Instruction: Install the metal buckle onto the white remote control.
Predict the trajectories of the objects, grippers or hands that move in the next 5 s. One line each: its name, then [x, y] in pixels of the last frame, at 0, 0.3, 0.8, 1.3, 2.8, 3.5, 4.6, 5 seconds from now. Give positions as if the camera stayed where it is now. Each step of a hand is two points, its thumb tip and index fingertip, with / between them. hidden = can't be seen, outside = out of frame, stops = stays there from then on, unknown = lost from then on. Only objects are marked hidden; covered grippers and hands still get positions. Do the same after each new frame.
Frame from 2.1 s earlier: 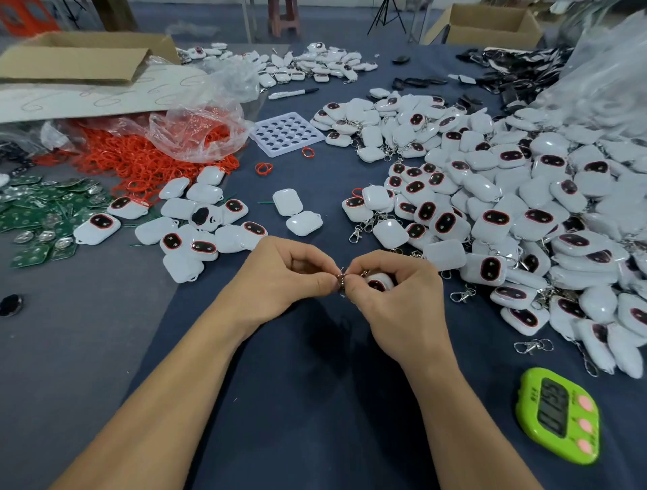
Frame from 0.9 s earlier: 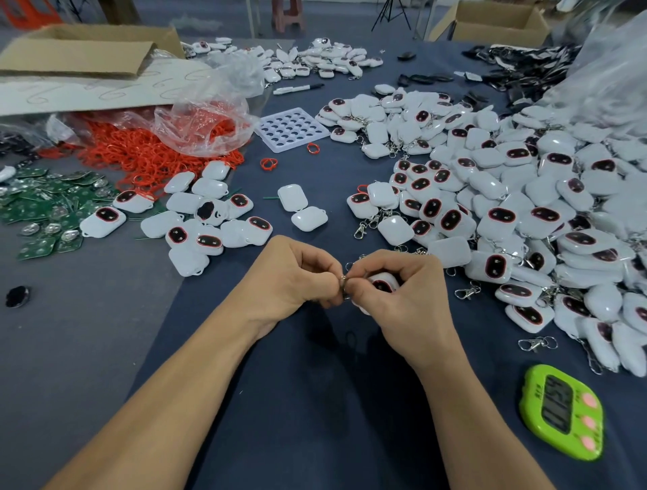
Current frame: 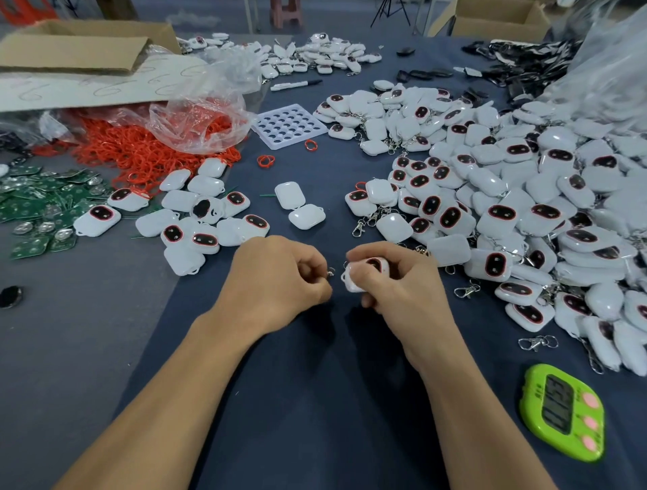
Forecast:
white remote control: [366, 274] [366, 273] [376, 268] [365, 272] [367, 274] [366, 280] [379, 262] [376, 261]
metal swivel buckle: [329, 274] [329, 286] hidden hidden [340, 286] hidden [356, 280] [348, 265]
left hand: [322, 284]/[324, 282] [338, 297]/[345, 291] [314, 260]/[313, 263] [334, 292]/[340, 292] [334, 293]/[345, 292] [338, 292]/[351, 290] [360, 264]/[364, 273] [336, 263]/[334, 280]
right hand: [354, 268]/[345, 255] [358, 271]/[363, 260] [368, 266]/[368, 254] [353, 268]/[354, 255] [356, 265]/[349, 262] [355, 272]/[346, 268] [376, 254]/[365, 245] [367, 257]/[363, 243]

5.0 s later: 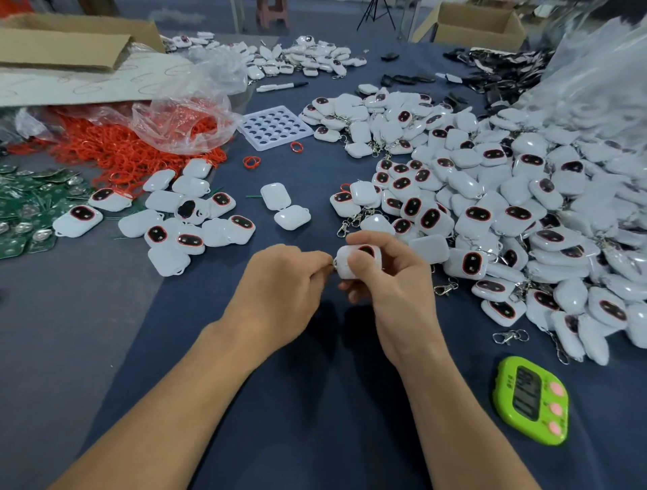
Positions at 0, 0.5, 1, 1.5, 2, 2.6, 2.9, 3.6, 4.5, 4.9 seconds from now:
white remote control: [359, 261] [364, 259] [360, 264] [362, 261] [364, 262] [358, 266] [361, 264] [354, 275] [323, 282] [321, 288]
metal swivel buckle: [333, 265] [343, 264] [330, 272] [337, 264] [341, 266] [330, 270] [346, 270] [341, 268] [332, 261] [332, 263]
left hand: [320, 263]/[319, 280] [340, 264]/[346, 269] [327, 274]/[333, 277] [332, 260]/[345, 248] [326, 264]/[330, 276] [322, 270]/[336, 264] [327, 266]/[339, 266] [321, 274]/[330, 282] [326, 261]/[332, 267] [325, 261]/[332, 267]
right hand: [350, 256]/[346, 244] [363, 252]/[350, 241] [354, 257]/[353, 243] [364, 244]/[363, 239] [362, 237]/[362, 250] [356, 235]/[353, 261] [360, 234]/[358, 259] [348, 240]/[344, 263] [338, 266]/[333, 264] [335, 265]/[333, 263]

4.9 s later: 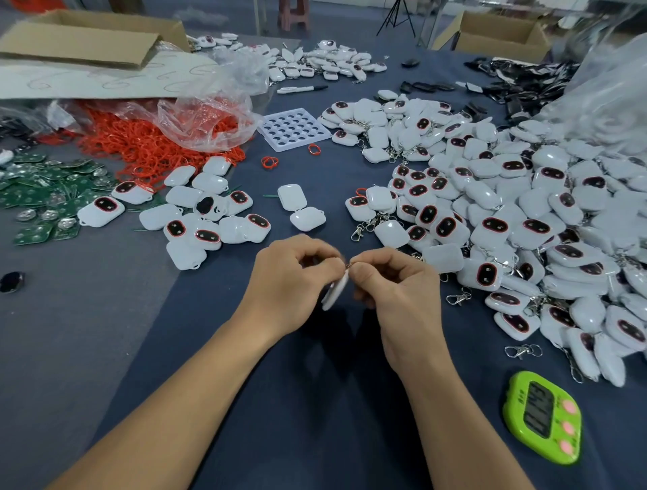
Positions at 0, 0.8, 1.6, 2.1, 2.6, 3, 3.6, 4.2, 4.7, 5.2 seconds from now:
white remote control: [335, 290] [345, 265] [371, 265] [380, 263] [377, 270] [368, 269] [377, 269] [365, 270] [332, 293] [341, 288]
metal swivel buckle: [347, 266] [337, 252] [345, 258] [353, 262] [349, 260] [346, 250] [339, 254] [339, 252] [350, 266] [358, 262]
left hand: [339, 263]/[346, 270] [332, 258]/[339, 255] [340, 263]/[343, 262] [357, 268]/[353, 268] [349, 254]/[350, 256] [350, 251]/[347, 252] [352, 263]/[357, 246] [332, 248]/[341, 239] [355, 267]/[355, 255] [354, 266]/[358, 253]
right hand: [350, 268]/[347, 266] [337, 270]/[340, 246] [350, 275]/[351, 273] [360, 275]/[363, 265] [361, 269]/[354, 280] [352, 269]/[349, 281] [359, 277]/[350, 257] [364, 289]/[348, 249] [346, 278]/[340, 257] [352, 272]/[356, 274]

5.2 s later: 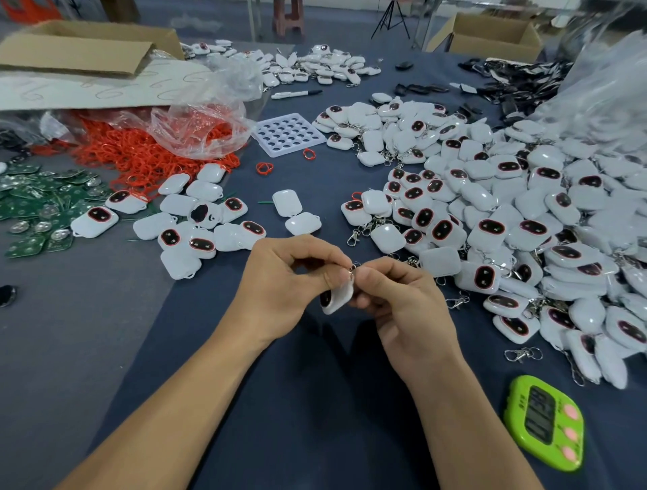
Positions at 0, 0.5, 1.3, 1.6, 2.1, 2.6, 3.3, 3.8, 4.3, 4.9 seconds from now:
metal swivel buckle: [353, 269] [349, 274] [334, 269] hidden hidden hidden hidden hidden hidden hidden
white remote control: [303, 223] [303, 223] [303, 223] [303, 223] [295, 245] [338, 259] [358, 276] [367, 295] [366, 303] [371, 319]
metal swivel buckle: hidden hidden hidden hidden hidden hidden [331, 289] [317, 270] [339, 292] [334, 300]
left hand: [350, 273]/[353, 260] [339, 272]/[349, 255] [313, 250]/[322, 237] [283, 247]/[296, 224] [306, 259]/[303, 239] [333, 253]/[342, 245] [324, 282]/[324, 286] [307, 255]/[308, 263] [331, 282]/[334, 286] [331, 289]/[345, 290]
right hand: [347, 278]/[352, 281] [353, 291]/[344, 297] [351, 285]/[348, 294] [419, 235]/[404, 222] [343, 296]/[325, 279] [344, 274]/[361, 234] [347, 278]/[348, 267] [359, 289]/[356, 298] [347, 289]/[337, 287] [342, 296]/[335, 299]

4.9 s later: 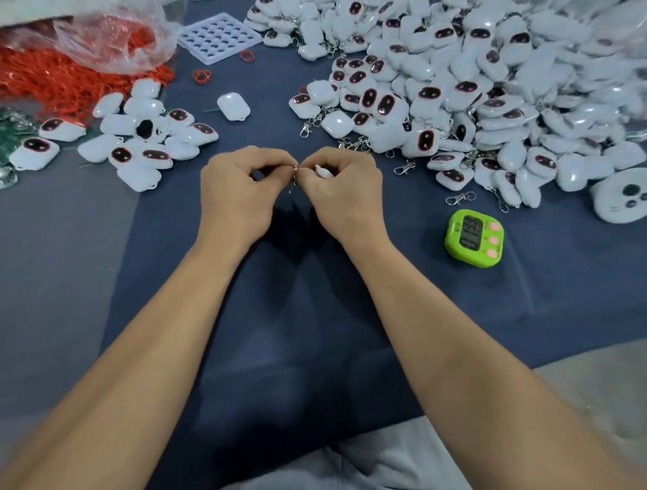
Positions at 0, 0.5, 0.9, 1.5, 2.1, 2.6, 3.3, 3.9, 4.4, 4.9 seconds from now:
white remote control: [323, 172] [334, 172] [335, 172] [333, 171] [323, 168] [287, 171] [310, 176] [308, 181] [322, 168] [322, 157]
metal swivel buckle: [294, 177] [304, 178] [305, 184] [299, 174] hidden hidden [291, 192] [291, 195] [304, 171] [306, 164]
left hand: [289, 168]/[301, 163] [298, 176]/[301, 170] [298, 185]/[304, 178] [293, 183]/[301, 185] [271, 189]/[272, 189] [261, 188]/[259, 189] [284, 200]/[293, 195] [290, 194]/[291, 194] [301, 174]/[308, 160] [308, 173]/[310, 166]
right hand: [302, 174]/[294, 176] [309, 180]/[305, 181] [311, 182]/[305, 183] [323, 191]/[318, 162] [318, 175]/[310, 161] [282, 177]/[284, 168] [305, 174]/[304, 163] [300, 183]/[300, 175] [321, 172]/[320, 158] [322, 155]/[318, 143]

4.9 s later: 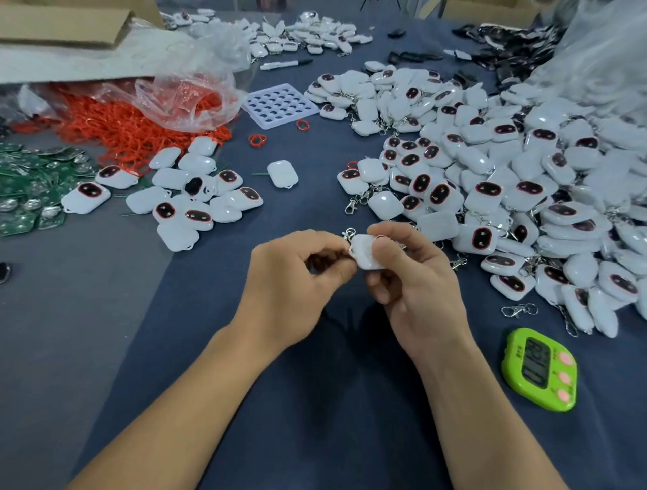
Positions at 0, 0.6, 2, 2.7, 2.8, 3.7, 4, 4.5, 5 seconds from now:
white remote control: [370, 252] [321, 199] [339, 201] [339, 203] [413, 148] hidden hidden hidden hidden
metal swivel buckle: [350, 253] [303, 206] [322, 213] [316, 218] hidden hidden hidden hidden hidden
white remote control: [245, 198] [245, 198] [245, 198] [245, 198] [246, 197] [260, 185] [289, 183] [331, 207] [328, 208]
small bunch of metal buckles: [349, 234] [349, 234] [349, 234] [349, 234] [349, 234] [285, 245] [268, 265] stops
left hand: [350, 262]/[354, 257] [297, 206]/[297, 216] [318, 214]/[310, 232] [322, 222]/[319, 212] [298, 212]/[294, 183] [269, 201]/[268, 156] [307, 204]/[290, 140] [275, 219]/[255, 238] [272, 249]/[281, 242]
right hand: [368, 244]/[368, 235] [320, 194]/[314, 182] [338, 192]/[331, 179] [343, 191]/[332, 178] [400, 150]/[391, 137] [306, 229]/[282, 212] [304, 195]/[295, 185] [321, 213]/[328, 201] [318, 214]/[311, 198]

